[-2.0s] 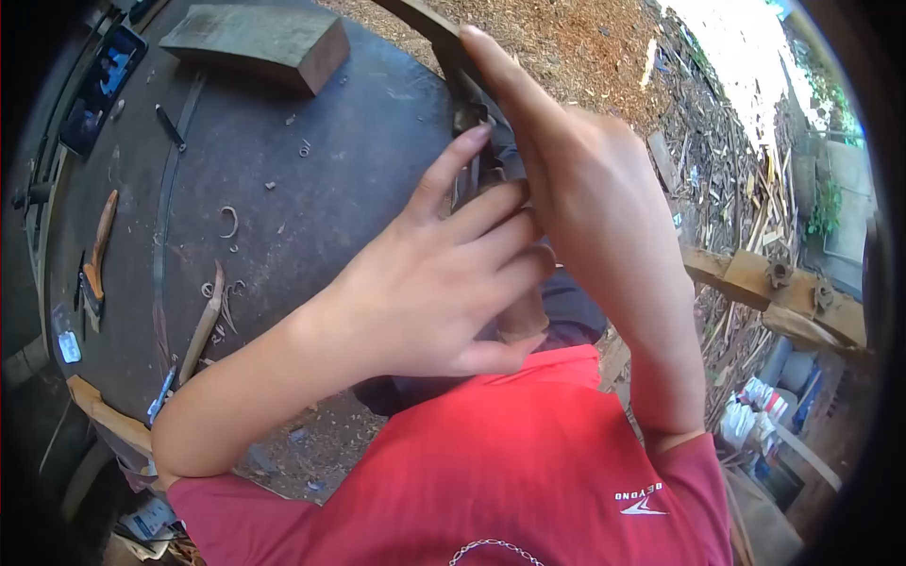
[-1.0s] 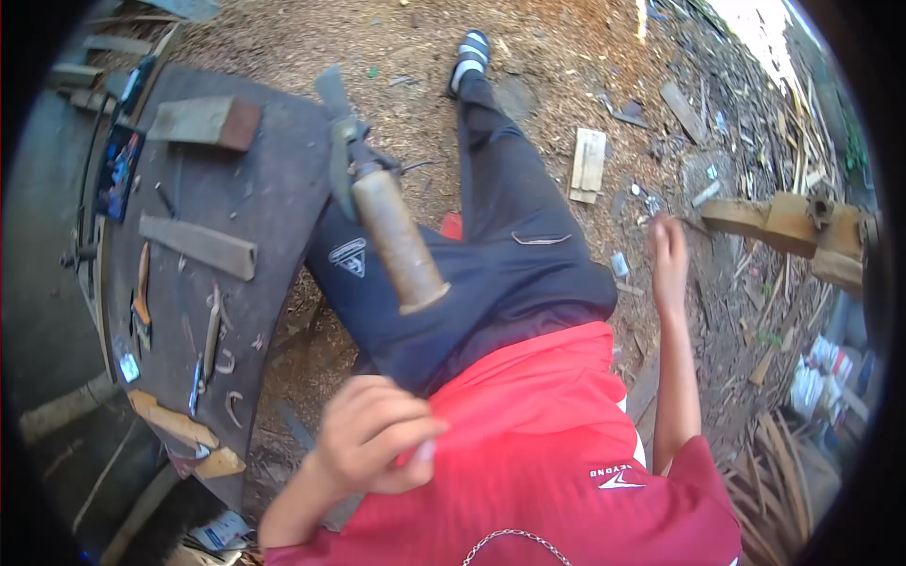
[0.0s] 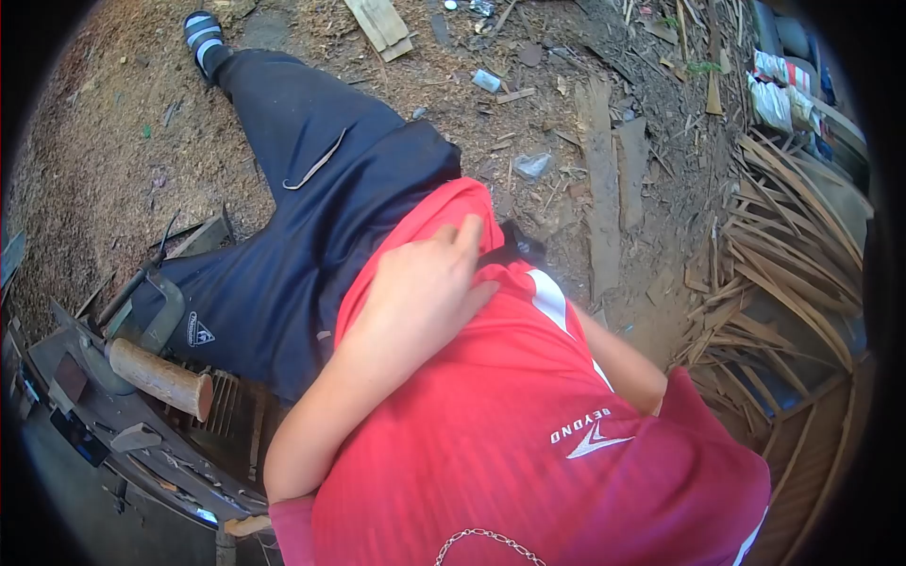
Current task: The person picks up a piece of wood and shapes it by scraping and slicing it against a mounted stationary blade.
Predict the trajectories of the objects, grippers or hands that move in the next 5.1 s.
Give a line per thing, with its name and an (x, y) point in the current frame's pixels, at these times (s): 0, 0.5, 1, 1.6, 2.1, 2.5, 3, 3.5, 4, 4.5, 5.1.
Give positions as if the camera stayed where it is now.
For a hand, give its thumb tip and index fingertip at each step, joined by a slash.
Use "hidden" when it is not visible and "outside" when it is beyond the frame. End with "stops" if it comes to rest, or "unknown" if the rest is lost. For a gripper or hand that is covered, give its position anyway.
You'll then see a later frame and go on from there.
left hand: (491, 284)/(463, 238) (388, 338)/(363, 326) (339, 389)/(326, 391) (365, 298)/(311, 240) (353, 288)/(312, 239) (340, 302)/(305, 250) (319, 317)/(286, 277) (309, 315)/(278, 277) (332, 324)/(304, 278) (342, 335)/(314, 282) (374, 389)/(322, 347)
right hand: (527, 255)/(504, 256) (448, 147)/(459, 173) (296, 234)/(313, 211) (456, 302)/(465, 288) (449, 288)/(452, 275) (416, 244)/(400, 215) (356, 224)/(328, 217) (321, 279)/(286, 243) (413, 320)/(389, 285) (410, 336)/(395, 297) (386, 315)/(382, 298)

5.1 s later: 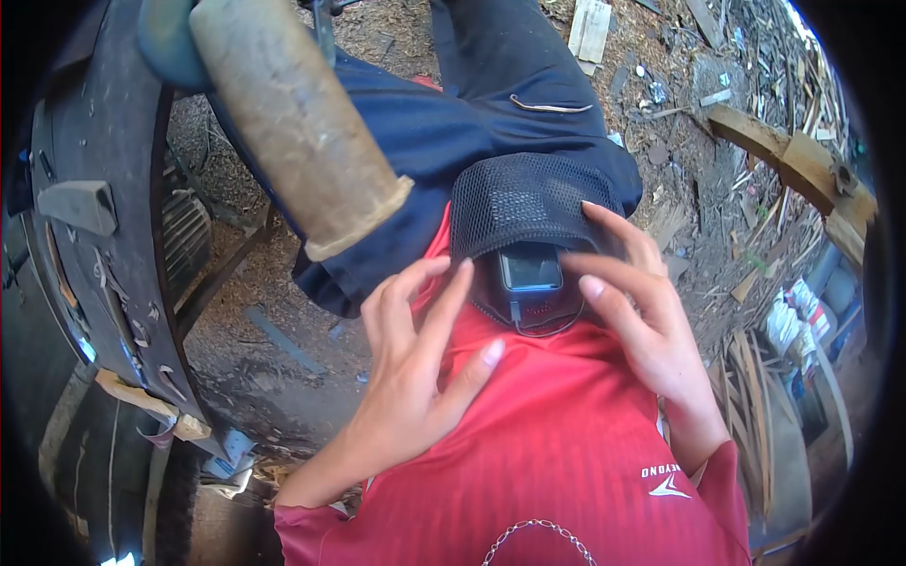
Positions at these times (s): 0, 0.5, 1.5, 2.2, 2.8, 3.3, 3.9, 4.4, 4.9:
left hand: (493, 353)/(462, 269) (527, 368)/(500, 292) (525, 364)/(505, 294) (513, 355)/(507, 287) (551, 300)/(559, 284) (633, 304)/(644, 292) (642, 346)/(648, 312) unknown
right hand: (584, 291)/(568, 268) (588, 298)/(519, 276) (629, 290)/(510, 274) (570, 269)/(498, 248) (573, 239)/(578, 205) (613, 282)/(602, 266) (603, 243)/(608, 228) unknown

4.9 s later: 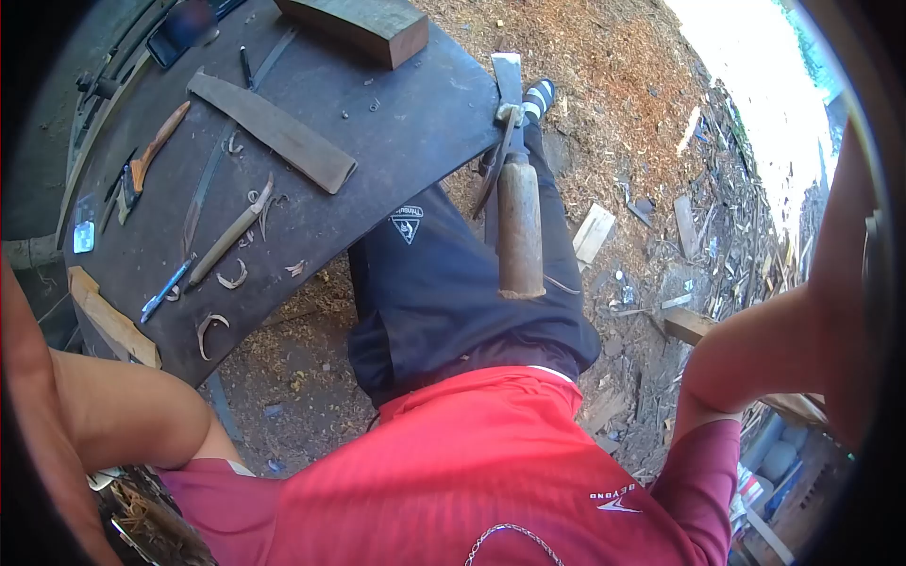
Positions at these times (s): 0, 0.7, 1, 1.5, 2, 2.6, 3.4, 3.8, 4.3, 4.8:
flat wooden strip with pen markings: (273, 129) (273, 129) (273, 129) (292, 137) (402, 105) (562, 88) (520, 55) (538, 84) (559, 89) (578, 106)

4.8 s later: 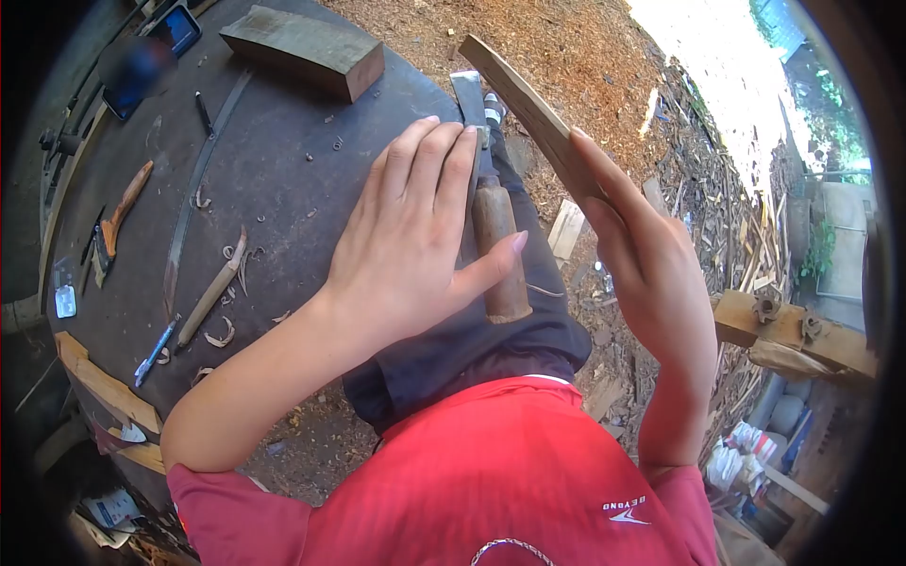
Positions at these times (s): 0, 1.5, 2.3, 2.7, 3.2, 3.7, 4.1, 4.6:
flat wooden strip with pen markings: (542, 120) (450, 60) (453, 55) (449, 78) (455, 61) (450, 56) (444, 50) (510, 118)
right hand: (589, 195)/(574, 143) (511, 121)/(490, 68) (493, 104)/(476, 51) (535, 168)/(513, 82) (532, 151)/(505, 71) (513, 124)/(489, 54) (509, 112)/(492, 48) (589, 240)/(575, 156)

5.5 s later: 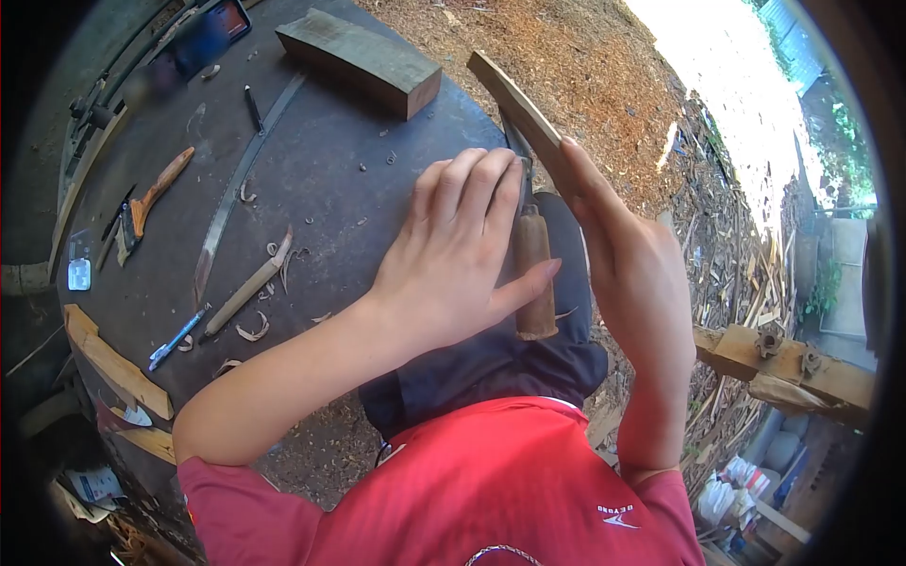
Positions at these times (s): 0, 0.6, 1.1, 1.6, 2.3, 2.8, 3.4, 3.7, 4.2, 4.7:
flat wooden strip with pen markings: (539, 134) (544, 138) (518, 105) (526, 138) (512, 91) (504, 82) (508, 80) (498, 75) (503, 83) (528, 128)
right hand: (581, 210)/(572, 144) (586, 202)/(576, 147) (569, 170)/(556, 120) (577, 206)/(567, 147) (550, 143)/(538, 94) (544, 123)/(532, 86) (538, 134)/(524, 84) (536, 142)/(520, 74) (549, 163)/(537, 86) (574, 223)/(566, 140)

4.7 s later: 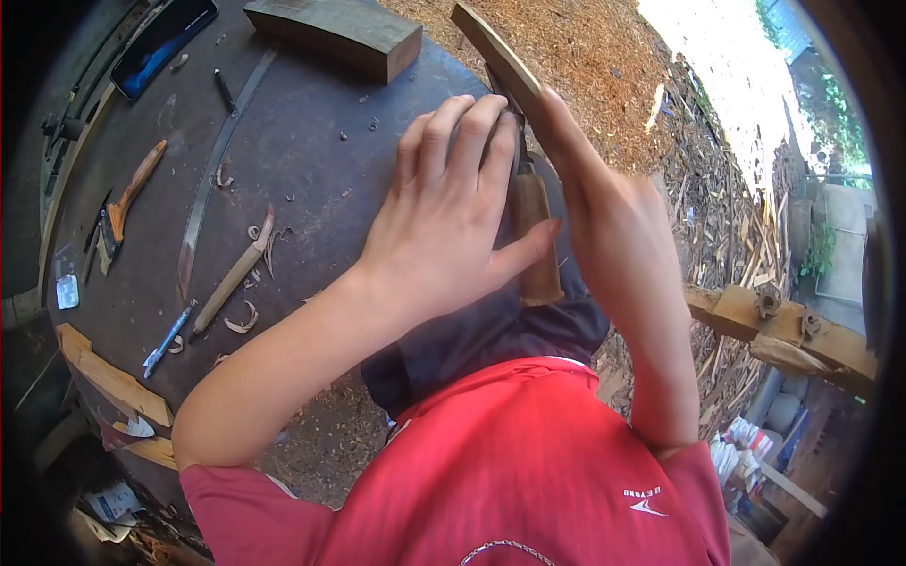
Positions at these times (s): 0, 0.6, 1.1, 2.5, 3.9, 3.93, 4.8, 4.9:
flat wooden strip with pen markings: (518, 82) (612, 172) (608, 191) (521, 74) (538, 87) (534, 83) (509, 67) (520, 78)
left hand: (540, 226)/(507, 116) (547, 212)/(552, 75) (533, 173)/(537, 55) (546, 220)/(516, 112) (540, 222)/(515, 113) (540, 222)/(514, 113) (543, 233)/(513, 109) (540, 234)/(514, 109)
right hand: (573, 180)/(560, 93) (671, 256)/(655, 238) (631, 286)/(649, 227) (571, 156)/(545, 66) (575, 147)/(564, 84) (571, 142)/(559, 80) (573, 166)/(544, 64) (585, 177)/(555, 78)

